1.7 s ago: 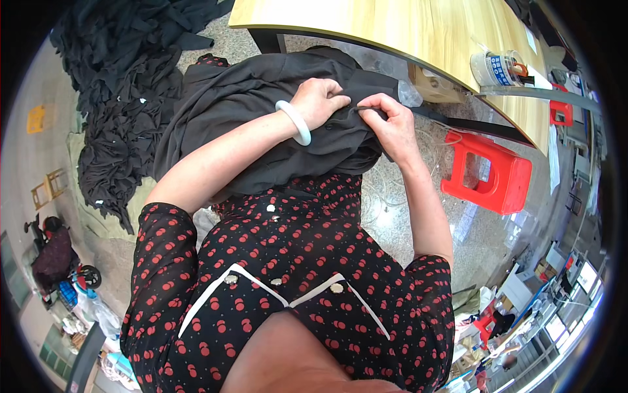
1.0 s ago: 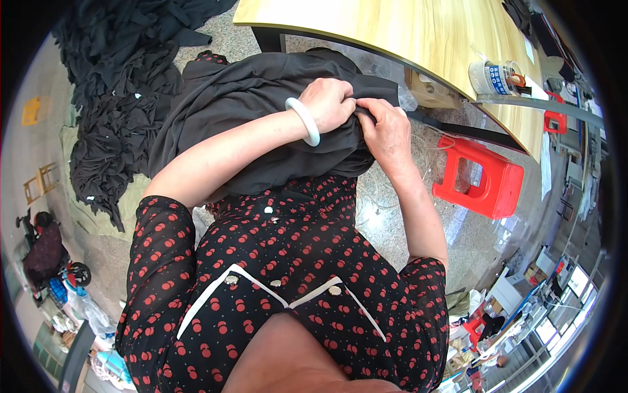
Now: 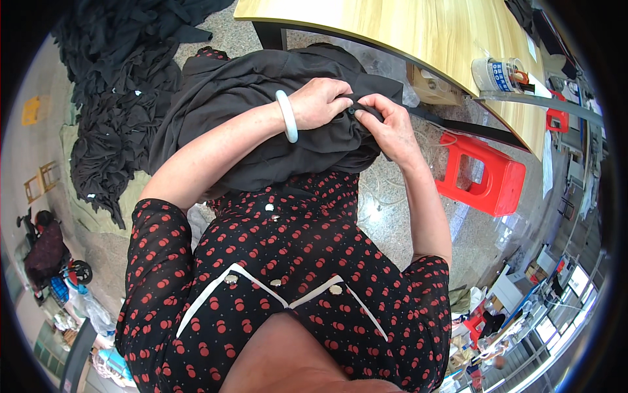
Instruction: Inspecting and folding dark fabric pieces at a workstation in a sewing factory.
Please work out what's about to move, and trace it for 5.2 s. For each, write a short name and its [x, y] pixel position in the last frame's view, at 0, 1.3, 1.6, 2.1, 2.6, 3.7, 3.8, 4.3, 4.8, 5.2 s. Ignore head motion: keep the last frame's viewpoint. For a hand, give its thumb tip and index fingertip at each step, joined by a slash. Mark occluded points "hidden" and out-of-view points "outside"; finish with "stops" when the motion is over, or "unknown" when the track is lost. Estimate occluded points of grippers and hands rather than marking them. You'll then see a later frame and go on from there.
dark grey button shirt: [265, 93] [206, 93] [77, 165] [53, 211] hidden hidden hidden hidden hidden hidden
dark grey button shirt: hidden [326, 114] [326, 114] [283, 112] [327, 102] [302, 133] [304, 135] [284, 131] [282, 138] [280, 139]
left hand: [349, 101]/[345, 98] [126, 71]/[139, 64] unknown
right hand: [358, 114]/[357, 108] [395, 66]/[381, 58] [407, 67]/[399, 63] [395, 124]/[395, 114] [443, 62]/[439, 52] [383, 112]/[383, 101] [399, 109]/[400, 99] [391, 102]/[389, 92] [327, 140]/[332, 127] [310, 138]/[318, 129]

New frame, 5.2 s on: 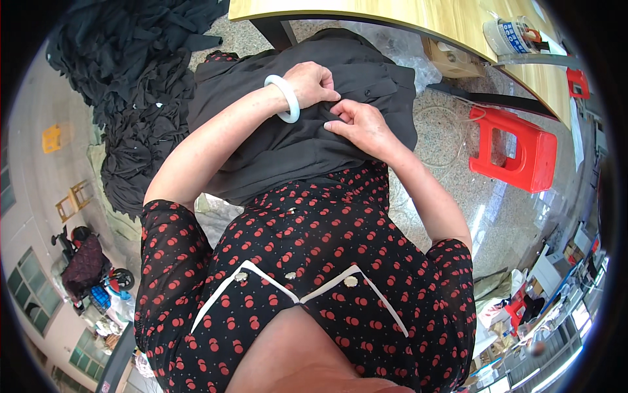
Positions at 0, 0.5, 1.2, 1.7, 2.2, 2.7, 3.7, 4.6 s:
dark grey button shirt: [299, 130] [298, 133] [299, 134] [300, 137] [301, 137] [299, 135] [311, 124] [307, 127]
left hand: [338, 95]/[322, 92] [335, 102]/[322, 99] [334, 96]/[329, 98] [336, 101]/[331, 97] [330, 98]/[329, 94] [329, 101]/[330, 97] [363, 88]/[354, 85] [365, 96]/[360, 93]
right hand: [330, 125]/[338, 115] [335, 122]/[337, 115] [347, 107]/[345, 101] [347, 104]/[346, 96] [346, 102]/[345, 95] [343, 107]/[346, 100] [374, 104]/[372, 96] [378, 99]/[377, 91]

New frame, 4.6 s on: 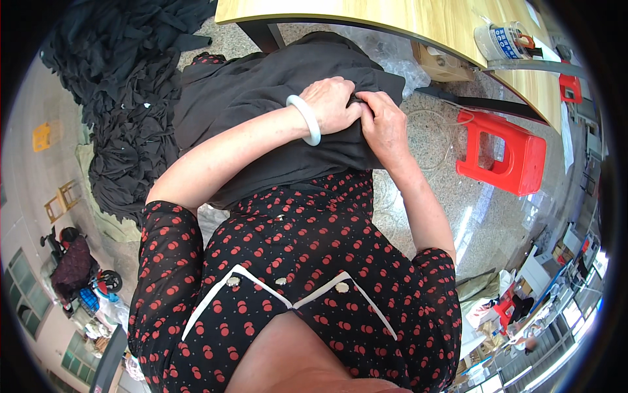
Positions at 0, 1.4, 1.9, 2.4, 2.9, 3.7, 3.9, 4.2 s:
left hand: [350, 101]/[346, 98] [326, 107]/[326, 108] [362, 108]/[352, 92] [359, 92]/[354, 86] [360, 98]/[348, 101] [361, 88]/[346, 91] [362, 89]/[348, 91] [361, 94]/[351, 92]
right hand: [363, 104]/[362, 96] [342, 115]/[344, 108] [369, 127]/[372, 120] [373, 113]/[370, 109] [373, 104]/[370, 99] [366, 109]/[365, 102] [369, 109]/[368, 102] [369, 107]/[370, 99]

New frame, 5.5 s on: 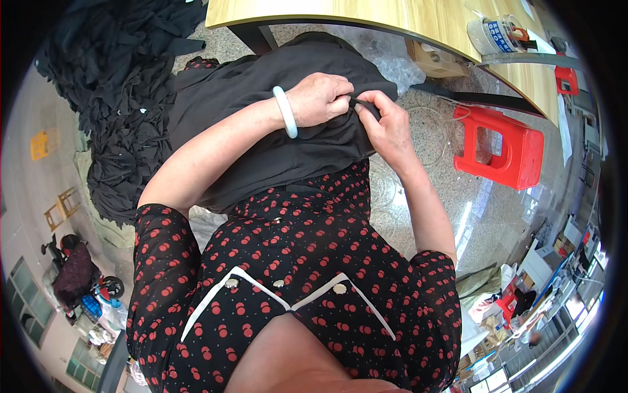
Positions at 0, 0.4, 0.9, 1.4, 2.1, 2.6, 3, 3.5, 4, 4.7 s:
dark grey button shirt: [285, 136] [284, 136] [285, 156] [93, 206] hidden hidden hidden hidden hidden hidden
dark grey button shirt: hidden hidden hidden [273, 111] [282, 107] [283, 105] [288, 121] [288, 132] [285, 125] [274, 133]
left hand: [345, 101]/[339, 97] [346, 105]/[341, 104] [277, 139]/[298, 107] [29, 278]/[34, 277] [242, 76]/[230, 68] [241, 73]/[235, 75] [233, 164]/[223, 152] [249, 178]/[236, 172] [256, 129]/[247, 103] [249, 189]/[238, 185]
right hand: [360, 107]/[361, 97] [356, 109]/[353, 98] [335, 131]/[327, 116] [385, 62]/[382, 59] [350, 53]/[347, 36] [359, 62]/[360, 57] [399, 130]/[398, 125] [386, 158]/[388, 153] [357, 167]/[355, 145] [388, 158]/[384, 150]

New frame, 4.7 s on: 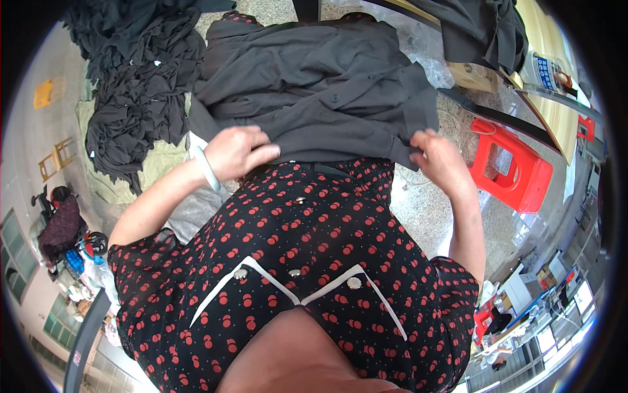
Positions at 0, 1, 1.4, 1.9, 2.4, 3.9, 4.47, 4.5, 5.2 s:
dark grey button shirt: [309, 103] [306, 88] [307, 88] [308, 87] [308, 87] [319, 95] [317, 84] [316, 85] [307, 73]
left hand: [275, 156]/[262, 150] [334, 105]/[329, 100] [336, 96]/[329, 91] [332, 97]/[332, 98] [336, 101]/[334, 95] [370, 86]/[350, 88] [371, 94]/[365, 88] stops
right hand: [421, 154]/[418, 145] [338, 122]/[341, 113] [345, 114]/[344, 106] [348, 110]/[347, 101] [349, 103]/[348, 94] [380, 133]/[383, 128] [388, 111]/[387, 105] [388, 112]/[386, 105] [382, 116]/[381, 109]

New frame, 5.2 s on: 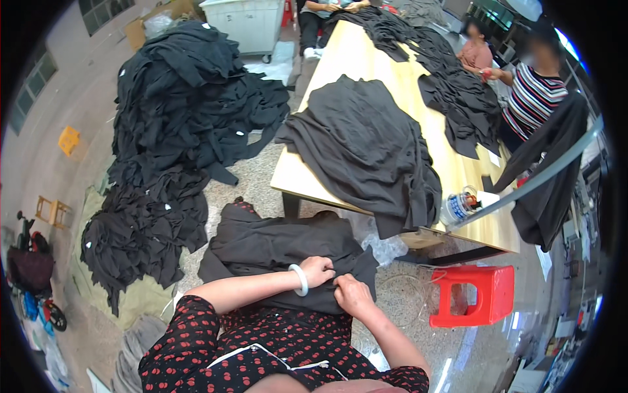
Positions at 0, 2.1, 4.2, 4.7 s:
left hand: [333, 274]/[329, 271] [145, 364]/[104, 353] [231, 299]/[219, 279] [325, 270]/[318, 269]

